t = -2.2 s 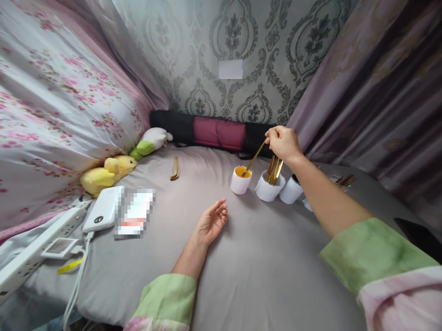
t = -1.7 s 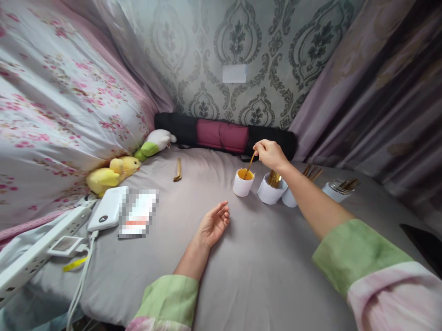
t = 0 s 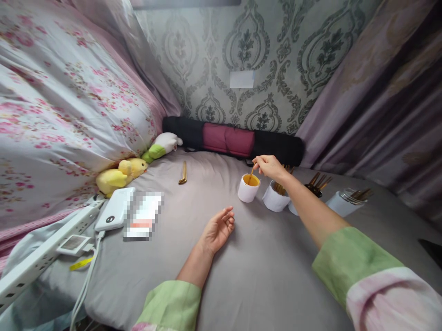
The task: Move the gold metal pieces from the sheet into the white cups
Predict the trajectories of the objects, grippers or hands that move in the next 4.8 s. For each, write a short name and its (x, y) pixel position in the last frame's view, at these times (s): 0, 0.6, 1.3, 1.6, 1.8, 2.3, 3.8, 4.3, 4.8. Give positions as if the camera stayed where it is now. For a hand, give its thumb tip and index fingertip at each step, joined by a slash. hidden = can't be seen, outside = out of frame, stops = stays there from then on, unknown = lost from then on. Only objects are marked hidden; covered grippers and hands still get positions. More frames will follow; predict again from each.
left hand: (227, 210)/(231, 208) (227, 209)/(231, 208) (226, 210)/(231, 208) (227, 210)/(230, 208) (227, 210)/(231, 208) (227, 210)/(231, 209) (180, 178)/(181, 177) (185, 181)/(184, 180) (185, 182)/(184, 181)
right hand: (255, 158)/(252, 163) (262, 155)/(258, 159) (267, 159)/(263, 166) (263, 173)/(260, 181) (257, 188)/(254, 196) (246, 208)/(243, 218) (246, 213)/(242, 222) stops

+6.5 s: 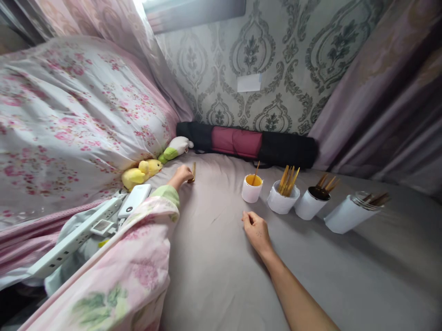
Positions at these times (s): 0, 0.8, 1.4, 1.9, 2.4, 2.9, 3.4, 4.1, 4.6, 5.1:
small gold fork: hidden (195, 171) (200, 173) (212, 186) (225, 195) (229, 190) (242, 193) (250, 207) stops
right hand: (244, 213)/(243, 222) (244, 213)/(243, 223) (244, 213)/(242, 222) (245, 212)/(243, 221) (248, 210)/(244, 217) (247, 211)/(243, 213) (250, 211)/(245, 209) stops

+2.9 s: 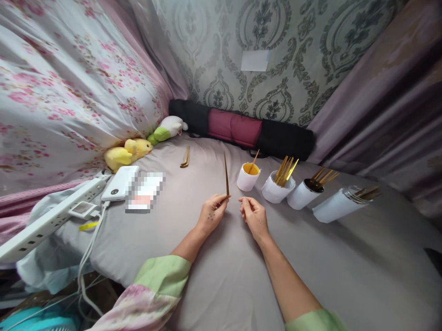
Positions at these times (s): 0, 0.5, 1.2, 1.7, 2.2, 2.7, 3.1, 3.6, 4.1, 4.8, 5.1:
small gold fork: (227, 177) (240, 181) (247, 196) (248, 196) (248, 196) (250, 198) (252, 197) stops
left hand: (229, 201)/(233, 197) (227, 203)/(233, 198) (227, 205)/(235, 199) (228, 206)/(235, 200) (228, 205)/(234, 201) (228, 203)/(232, 201) (231, 202)/(233, 202) (239, 207)/(240, 210) (239, 214)/(243, 211) stops
right hand: (244, 199)/(239, 201) (247, 199)/(242, 197) (246, 201)/(244, 194) (247, 200)/(243, 195) (247, 199)/(243, 197) (250, 198)/(246, 196) (251, 198)/(247, 198) (251, 199)/(246, 199) (251, 200)/(247, 201) (265, 188)/(257, 188) (270, 179)/(263, 181)

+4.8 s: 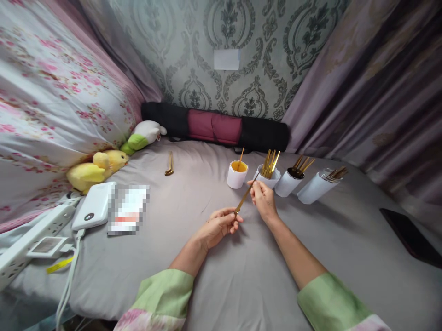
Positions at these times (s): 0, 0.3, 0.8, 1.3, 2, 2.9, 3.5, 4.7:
small gold fork: (247, 194) (246, 193) (248, 191) (248, 186) (259, 150) (246, 157) (245, 159) (241, 160)
left hand: (237, 215)/(239, 211) (237, 215)/(239, 211) (237, 215)/(238, 211) (233, 210)/(236, 208) (226, 204)/(230, 202) stops
right hand: (255, 182)/(247, 184) (259, 174)/(252, 176) (263, 167)/(259, 172) (266, 159)/(262, 166) (280, 120)/(275, 129) (253, 139)/(249, 145) (249, 146)/(245, 150) (245, 148)/(239, 151)

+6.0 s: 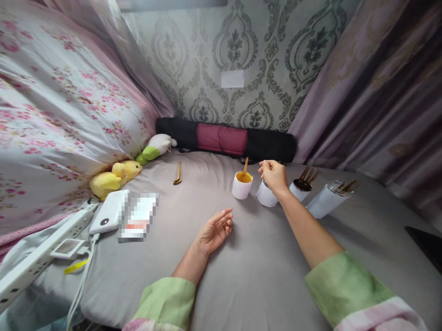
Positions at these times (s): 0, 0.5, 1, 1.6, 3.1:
left hand: (226, 213)/(230, 210) (226, 213)/(230, 210) (226, 214)/(230, 210) (220, 203)/(221, 202) (180, 178)/(179, 177)
right hand: (264, 161)/(259, 165) (260, 177)/(255, 183) (249, 199)/(243, 207) (243, 207)/(239, 214) (242, 209)/(237, 215)

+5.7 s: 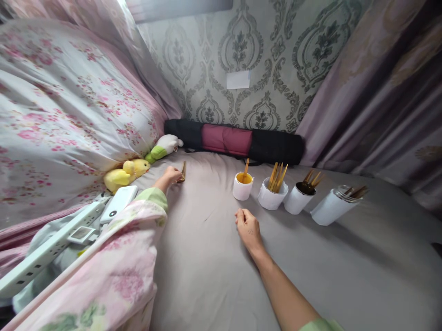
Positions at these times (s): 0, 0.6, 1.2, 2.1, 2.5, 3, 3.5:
small gold fork: hidden (185, 171) (186, 172) (197, 181) (209, 187) (219, 193) (219, 191)

